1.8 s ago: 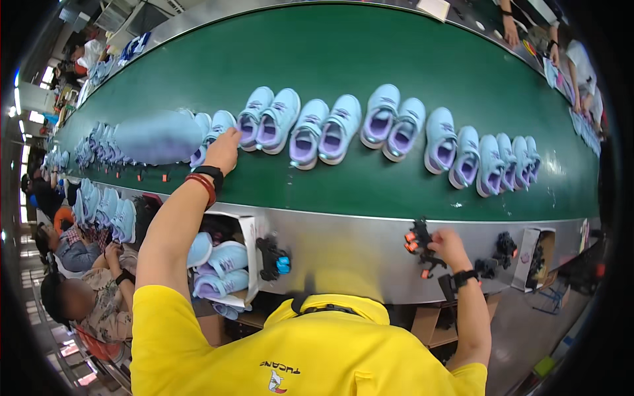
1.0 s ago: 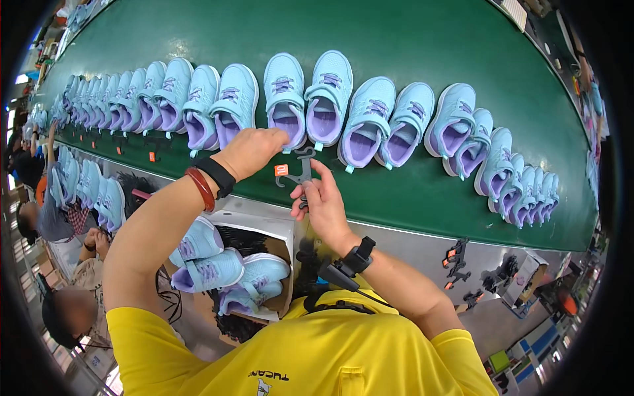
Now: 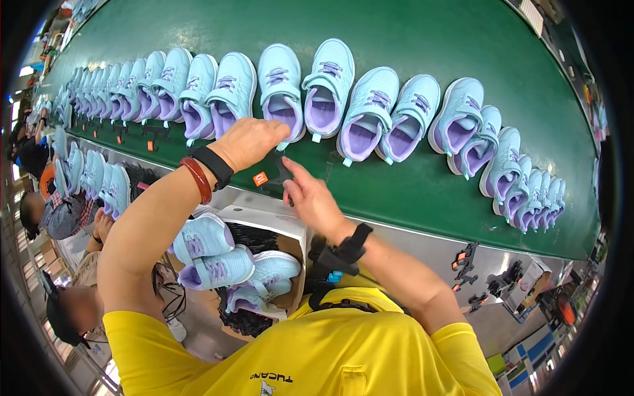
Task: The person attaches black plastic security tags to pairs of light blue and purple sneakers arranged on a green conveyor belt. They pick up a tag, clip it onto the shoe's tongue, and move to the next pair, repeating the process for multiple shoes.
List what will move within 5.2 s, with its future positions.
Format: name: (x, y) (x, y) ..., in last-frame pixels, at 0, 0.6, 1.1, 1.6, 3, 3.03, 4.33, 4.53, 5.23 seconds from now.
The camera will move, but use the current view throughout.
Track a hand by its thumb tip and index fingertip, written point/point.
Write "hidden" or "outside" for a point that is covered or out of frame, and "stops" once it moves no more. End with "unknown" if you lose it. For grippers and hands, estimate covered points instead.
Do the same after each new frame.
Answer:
light blue and purple sneaker: (280, 92) (277, 93) (273, 97) (271, 98) (272, 103) (272, 99) (306, 99) stops
light blue and purple sneaker: (328, 87) (330, 86) (322, 83) (321, 84) (328, 85) (331, 83) (340, 104) stops
light blue and purple sneaker: (369, 113) (369, 113) (369, 113) (369, 113) (369, 113) (369, 113) (354, 92) (358, 101) (443, 158)
light blue and purple sneaker: (409, 118) (409, 118) (409, 118) (409, 118) (409, 118) (409, 118) (382, 97) (388, 105) (453, 159)
light blue and purple sneaker: (456, 116) (456, 116) (456, 116) (456, 116) (456, 116) (456, 116) (442, 94) (439, 95) (480, 146)
light blue and purple sneaker: (477, 142) (477, 142) (477, 142) (477, 142) (477, 142) (477, 142) (458, 122) (458, 123) (499, 157)
black plastic hanger tag with orange label: (278, 175) (283, 143) (280, 142) (280, 141) (287, 148) (287, 147) hidden hidden hidden
left hand: (274, 141)/(280, 133) (261, 150)/(276, 140) (252, 150)/(271, 137) (253, 150)/(271, 137) (259, 156)/(274, 143) (258, 156)/(273, 142) (363, 147)/(363, 128) (375, 151)/(373, 135) (445, 200)/(449, 194)
right hand: (287, 184)/(284, 161) (325, 139)/(325, 136) (315, 137)/(315, 136) (315, 135)/(315, 136) (315, 136)/(317, 135) (314, 135)/(316, 134) (423, 145)/(424, 130) (419, 148)/(428, 141) (481, 194)/(488, 191)

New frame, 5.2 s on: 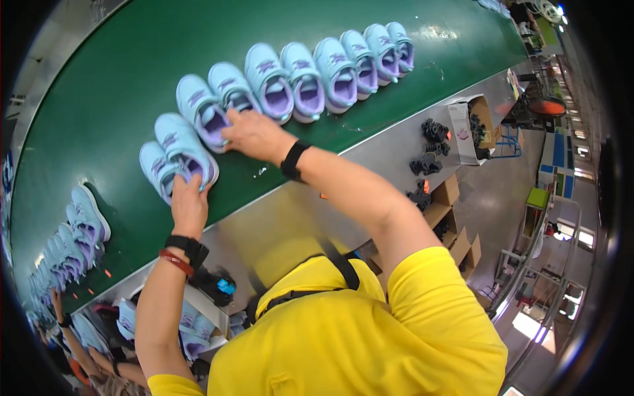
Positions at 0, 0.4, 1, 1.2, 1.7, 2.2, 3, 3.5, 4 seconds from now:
light blue and purple sneaker: (158, 170) (237, 99) (240, 107) (237, 113) (233, 113) (230, 116) (209, 123) (212, 124) (183, 134)
light blue and purple sneaker: (186, 150) (263, 80) (259, 84) (259, 84) (259, 84) (259, 84) (259, 84) (253, 91) (224, 113)
light blue and purple sneaker: (203, 112) (288, 52) (282, 57) stops
light blue and purple sneaker: (234, 93) (322, 42) (314, 54) stops
black plastic hanger tag with orange label: hidden (330, 175) (330, 170) (330, 175) (321, 216) (301, 178) (252, 163) (251, 150) (217, 179)
left hand: (206, 186)/(198, 181) (287, 114)/(279, 107) (256, 146)/(257, 131) (255, 152)/(258, 142) (255, 148)/(255, 139) (254, 151)/(255, 145) (240, 171)/(246, 149) (230, 168)/(241, 152) (202, 192)/(211, 165)
right hand: (228, 148)/(232, 138) (315, 82)/(318, 73) (341, 176)/(338, 161) (345, 171)/(344, 163) (337, 214)/(324, 200) (307, 187)/(311, 184) (276, 128)/(267, 120) (270, 137)/(271, 130) (253, 142)/(245, 130)

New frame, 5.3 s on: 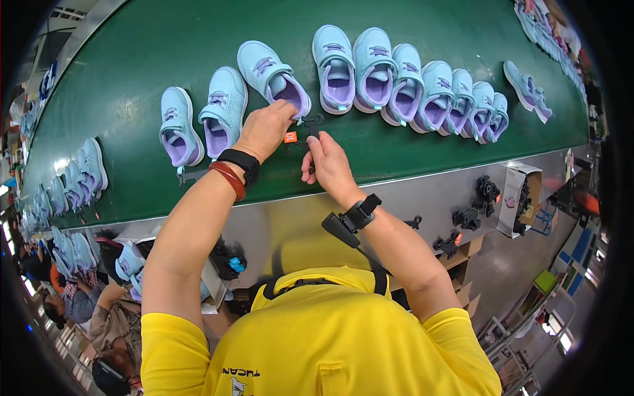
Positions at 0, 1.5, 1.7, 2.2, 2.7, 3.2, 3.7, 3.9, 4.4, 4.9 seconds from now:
light blue and purple sneaker: (272, 79) (269, 93) (269, 93) (254, 89) (238, 94) stops
light blue and purple sneaker: (334, 69) (334, 68) (323, 74) (301, 88) (279, 92) stops
light blue and purple sneaker: (373, 69) (373, 69) (373, 69) (373, 69) (373, 69) (346, 77) (350, 77) (351, 77) (344, 81) (338, 85)
light blue and purple sneaker: (402, 84) (402, 84) (402, 84) (402, 84) (402, 84) (402, 84) (402, 84) (402, 84) (387, 78) (386, 81)
black plastic hanger tag with orange label: (308, 136) (291, 136) (295, 135) (276, 148) (263, 154) (252, 159) stops
black plastic hanger tag with orange label: (413, 224) (413, 224) (413, 224) (413, 224) (430, 219) (395, 155) (342, 153) (348, 155) (354, 128) (358, 135)
left hand: (289, 120)/(292, 114) (268, 145)/(281, 135) (271, 143)/(283, 134) (255, 155)/(276, 136) (340, 119)/(365, 97) (349, 124)/(352, 119) (324, 116)/(340, 105) (330, 141)/(348, 126) (320, 135)/(342, 120) (323, 141)/(337, 129)
right hand: (308, 139)/(309, 151) (341, 112)/(342, 106) (326, 127)/(329, 120) (314, 134)/(309, 116) (431, 212)/(426, 182) (391, 159)/(393, 161) (343, 148)/(341, 156) (359, 144)/(350, 152) (385, 127)/(389, 119) (384, 130)/(386, 125)

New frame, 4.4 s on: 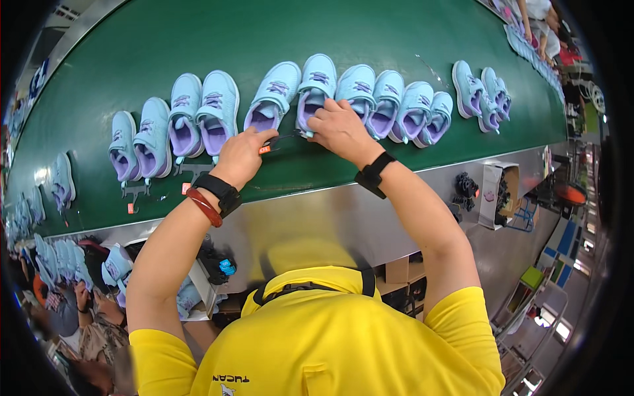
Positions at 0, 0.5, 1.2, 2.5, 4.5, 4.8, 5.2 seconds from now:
light blue and purple sneaker: (272, 98) (269, 102) (267, 106) (266, 107) hidden hidden (230, 94)
light blue and purple sneaker: (316, 91) (315, 95) (319, 98) (302, 98) hidden hidden (258, 90)
black plastic hanger tag with orange label: (280, 141) (285, 147) (287, 150) (296, 170) hidden hidden hidden
black plastic hanger tag with orange label: hidden hidden hidden hidden (457, 204) (446, 199) (430, 191)
left hand: (253, 149)/(273, 135) (257, 154)/(271, 143) (259, 159)/(270, 150) (274, 181)/(284, 160) (397, 175)/(408, 170) (371, 153)/(378, 152) (282, 134)/(290, 115)
right hand: (315, 138)/(318, 130) (313, 141)/(315, 137) (313, 148)/(315, 140) (303, 145)/(311, 141) (424, 195)/(426, 187) (405, 181)/(400, 178) (405, 189)/(412, 182)

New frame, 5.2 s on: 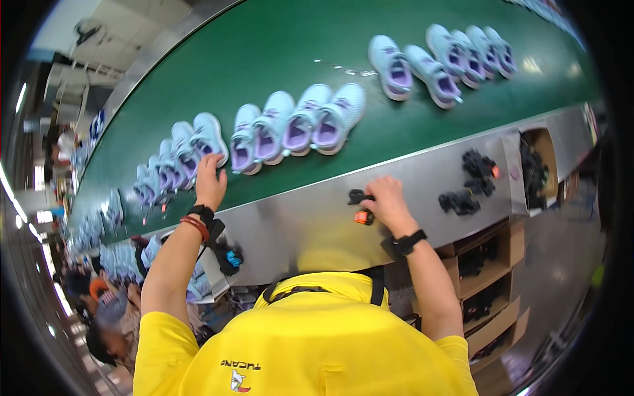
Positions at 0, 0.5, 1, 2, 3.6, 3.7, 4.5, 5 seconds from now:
light blue and purple sneaker: (246, 139) (243, 143) (237, 149) (234, 153) (232, 152) (232, 144) (233, 141) (233, 139)
light blue and purple sneaker: (306, 120) (306, 120) (306, 120) (306, 120) (306, 120) (306, 120) (302, 115) (318, 110)
light blue and purple sneaker: (339, 118) (339, 118) (339, 118) (339, 118) (339, 118) (339, 118) (336, 121) (342, 89)
black plastic hanger tag with orange label: hidden (264, 198) (259, 202) (262, 198) (253, 183) (248, 181) (242, 180) (242, 180)
black plastic hanger tag with orange label: (363, 203) (346, 194) (346, 194) (346, 194) hidden hidden (426, 193) (389, 157)
left hand: (221, 173)/(221, 157) (243, 180)/(246, 173) (249, 187)/(250, 180) (251, 189)/(251, 183) (241, 191)/(249, 182) (236, 189)/(246, 175) (316, 161)/(315, 146) (339, 154)/(338, 129)
right hand: (365, 205)/(370, 196) (267, 195)/(270, 200) (262, 198)/(261, 201) (265, 196)/(266, 198) (273, 174)/(272, 168) (270, 165)/(267, 159) (439, 207)/(439, 192) (394, 166)/(393, 161)

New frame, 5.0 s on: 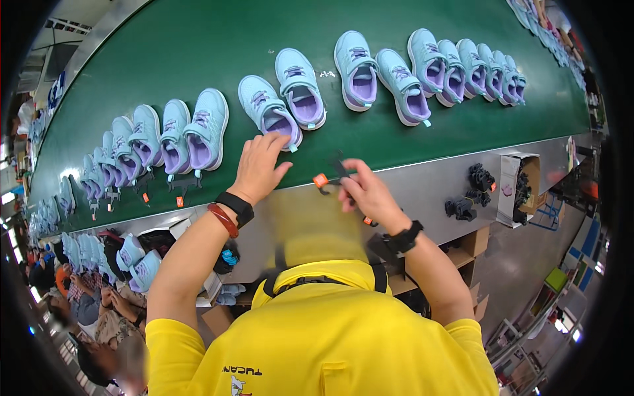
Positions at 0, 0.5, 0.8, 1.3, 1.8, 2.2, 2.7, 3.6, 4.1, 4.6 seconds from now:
light blue and purple sneaker: (300, 88) (300, 88) (300, 88) (303, 90) (304, 87) (316, 94) (311, 95) (324, 99) stops
light blue and purple sneaker: (356, 70) (356, 70) (356, 70) (356, 70) (356, 70) (356, 70) (356, 70) (353, 72) (337, 88) (341, 90)
black plastic hanger tag with orange label: (340, 178) (295, 184) (292, 174) (293, 150) (290, 160) (293, 153) (291, 157) (283, 160) (278, 162) hidden
black plastic hanger tag with orange label: hidden (389, 200) (389, 200) (389, 200) (389, 200) (389, 200) (389, 200) (431, 170) (398, 139) (395, 145)
left hand: (286, 159)/(288, 133) (281, 157)/(283, 148) (284, 170)/(296, 149) (272, 161)/(282, 153) (275, 156)/(285, 146) (270, 163)/(277, 153) (274, 163)/(280, 154) (341, 105)/(352, 95) (345, 133)/(348, 126) (344, 148)/(369, 127)
right hand: (344, 181)/(344, 173) (302, 185)/(296, 174) (304, 159)/(299, 153) (319, 138)/(319, 128) (318, 139)/(319, 134) (323, 142)/(327, 134) (318, 144)/(322, 138) (420, 185)/(417, 160) (377, 154)/(376, 155) (377, 148)/(375, 148)

